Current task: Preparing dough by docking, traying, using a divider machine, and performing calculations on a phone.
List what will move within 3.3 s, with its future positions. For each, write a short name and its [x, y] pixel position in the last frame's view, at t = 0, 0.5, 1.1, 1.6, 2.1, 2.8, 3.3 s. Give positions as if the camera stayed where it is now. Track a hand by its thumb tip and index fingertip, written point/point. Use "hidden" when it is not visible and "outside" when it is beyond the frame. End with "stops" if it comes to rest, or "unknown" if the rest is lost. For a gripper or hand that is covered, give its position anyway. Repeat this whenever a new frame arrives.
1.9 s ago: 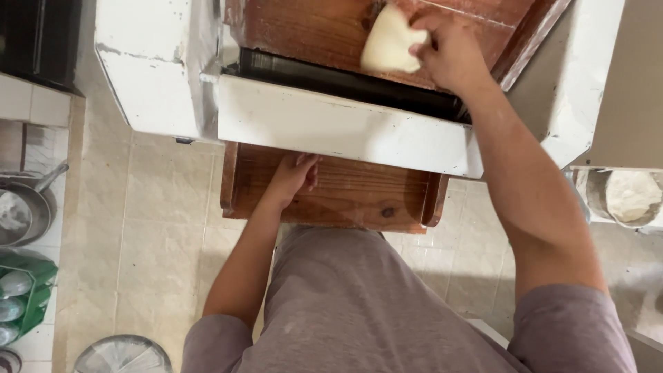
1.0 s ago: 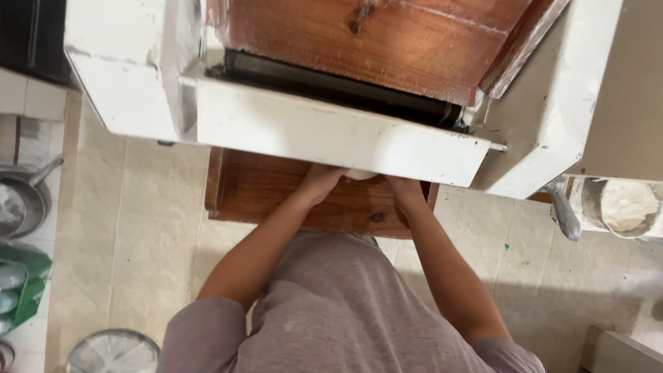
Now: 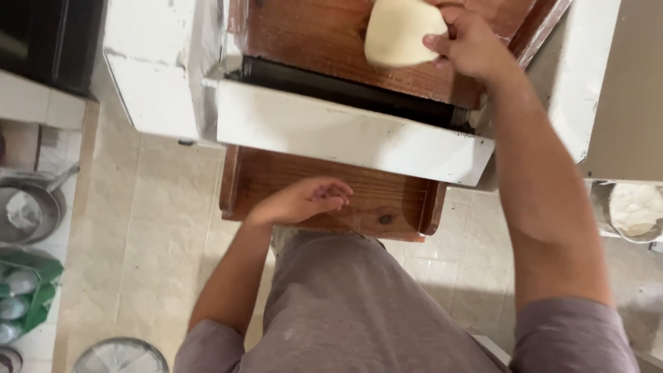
pale dough piece: [402, 33] [404, 109] [348, 189] [397, 74] [370, 80] [323, 180] [390, 113]
left hand: [343, 203]/[353, 194] [374, 175]/[373, 163] [338, 189]/[332, 173] [324, 198]/[335, 169] [348, 169]/[350, 168] [328, 185]/[326, 182] [286, 183]/[296, 187]
right hand: [426, 40]/[421, 29] [435, 154]/[418, 132] [357, 185]/[371, 172] [421, 69]/[427, 41] [410, 65]/[393, 46] [343, 188]/[335, 176] [401, 99]/[398, 81]

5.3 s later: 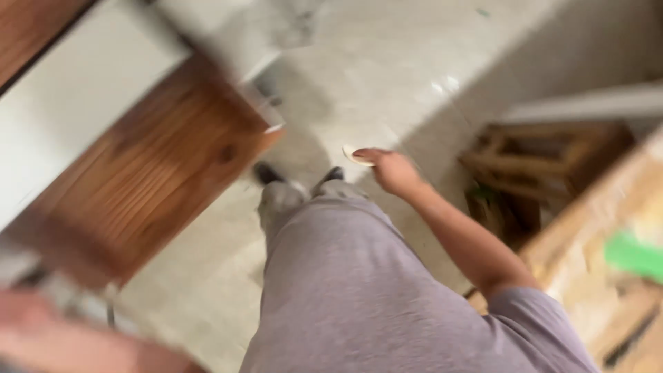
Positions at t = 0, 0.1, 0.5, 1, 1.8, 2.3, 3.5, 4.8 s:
pale dough piece: [357, 157] [395, 182] [625, 192] outside outside outside outside outside
spiked dough docker roller: hidden hidden [635, 278] [635, 278] [619, 268] [626, 298] [576, 140] [570, 153]
right hand: [380, 170]/[357, 157] [406, 188]/[401, 189] [646, 217]/[654, 205] [516, 200]/[531, 190] [642, 268]/[640, 278] outside [620, 157]/[623, 169] [600, 178]/[610, 188]

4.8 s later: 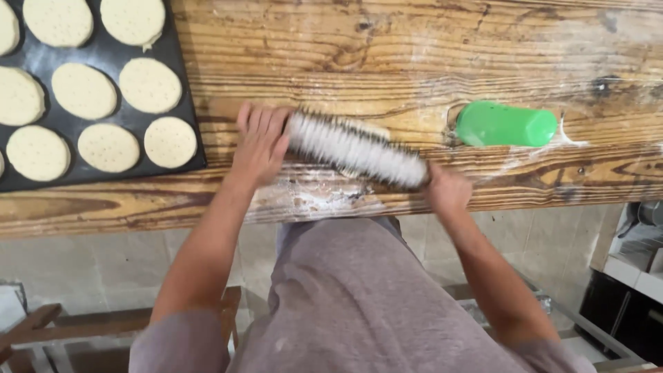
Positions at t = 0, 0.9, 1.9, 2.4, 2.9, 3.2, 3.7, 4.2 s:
pale dough piece: [363, 133] [363, 133] [374, 107] [362, 151] [359, 179] [297, 95] [292, 80] [292, 80]
spiked dough docker roller: [355, 151] [356, 158] [377, 104] [362, 126] [394, 107] [413, 109] [419, 126] outside
left hand: [288, 135]/[290, 107] [286, 146]/[290, 117] [287, 122]/[285, 96] [345, 150]/[333, 131] [347, 199]/[341, 185] [296, 147]/[300, 139] [292, 149]/[279, 118] [284, 164]/[274, 144]
right hand: [427, 181]/[435, 171] [425, 187]/[432, 171] [420, 168]/[430, 159] [401, 196]/[410, 194] [405, 188]/[411, 190] [409, 184]/[415, 187] [415, 198]/[422, 206] [596, 176]/[612, 192]

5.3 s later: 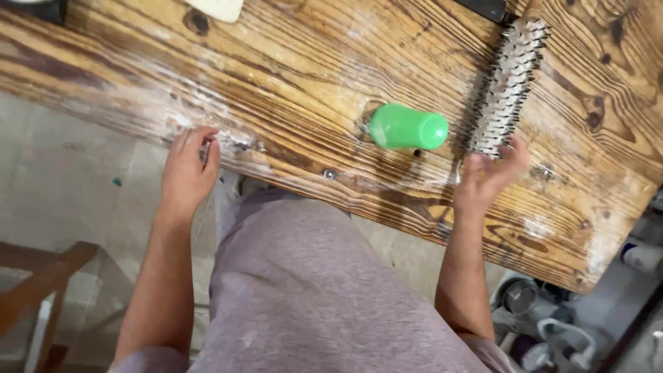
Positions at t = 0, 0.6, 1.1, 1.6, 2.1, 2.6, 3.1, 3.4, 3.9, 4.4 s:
green plastic cup: [407, 127] outside outside outside outside outside outside outside outside outside
left hand: [217, 143]/[219, 131] [169, 145]/[176, 138] [103, 100]/[119, 94] outside outside outside outside outside outside outside
right hand: [469, 151]/[515, 137] outside outside outside outside outside outside outside outside outside

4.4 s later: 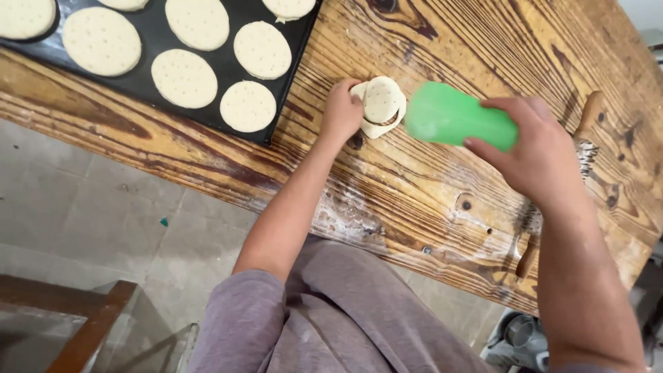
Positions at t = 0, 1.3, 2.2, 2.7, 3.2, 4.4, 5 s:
pale dough piece: [381, 102] [381, 102] [322, 166] [95, 142] hidden [140, 360] [47, 332]
green plastic cup: [459, 119] [509, 184] [509, 184] [509, 184] [509, 184] hidden hidden
dough scrap ring: [375, 128] [383, 163] [383, 163] [383, 163] [383, 163] hidden hidden
left hand: [358, 96]/[361, 84] [364, 203]/[363, 182] [224, 337]/[221, 325] [206, 347]/[200, 338] [211, 309]/[218, 310] [103, 357]/[113, 336] outside/[27, 333]
right hand: [468, 143]/[486, 105] [470, 204]/[498, 188] [328, 168]/[320, 138] [96, 119]/[80, 116] [183, 308]/[174, 301] outside/[114, 355] [8, 351]/outside

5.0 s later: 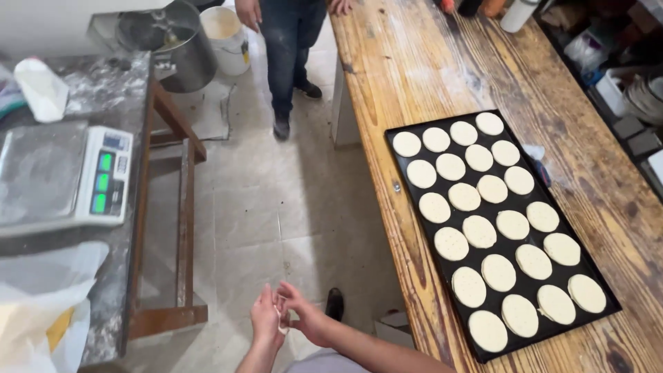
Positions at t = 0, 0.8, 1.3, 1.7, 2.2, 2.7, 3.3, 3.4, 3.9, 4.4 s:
pale dough piece: [281, 314] [373, 321] [428, 326] [394, 193] [324, 150] [346, 164] [334, 157] [328, 165] [483, 173] [470, 200]
left hand: [267, 285]/[272, 303] [322, 195]/[329, 194] [303, 198]/[303, 199] [375, 168]/[384, 177] [322, 135]/[335, 138] [326, 137]/[336, 130] [337, 143]/[342, 150] [338, 136]/[336, 151] [349, 134]/[360, 138] [324, 165]/[331, 164]
right hand: [283, 305]/[280, 283] [393, 245]/[389, 239] [449, 322]/[449, 321] [406, 182]/[409, 176] [355, 142]/[352, 130] [351, 140]/[341, 148] [341, 134]/[346, 120] [359, 138]/[361, 125] [504, 150]/[490, 146] [463, 234]/[467, 234]

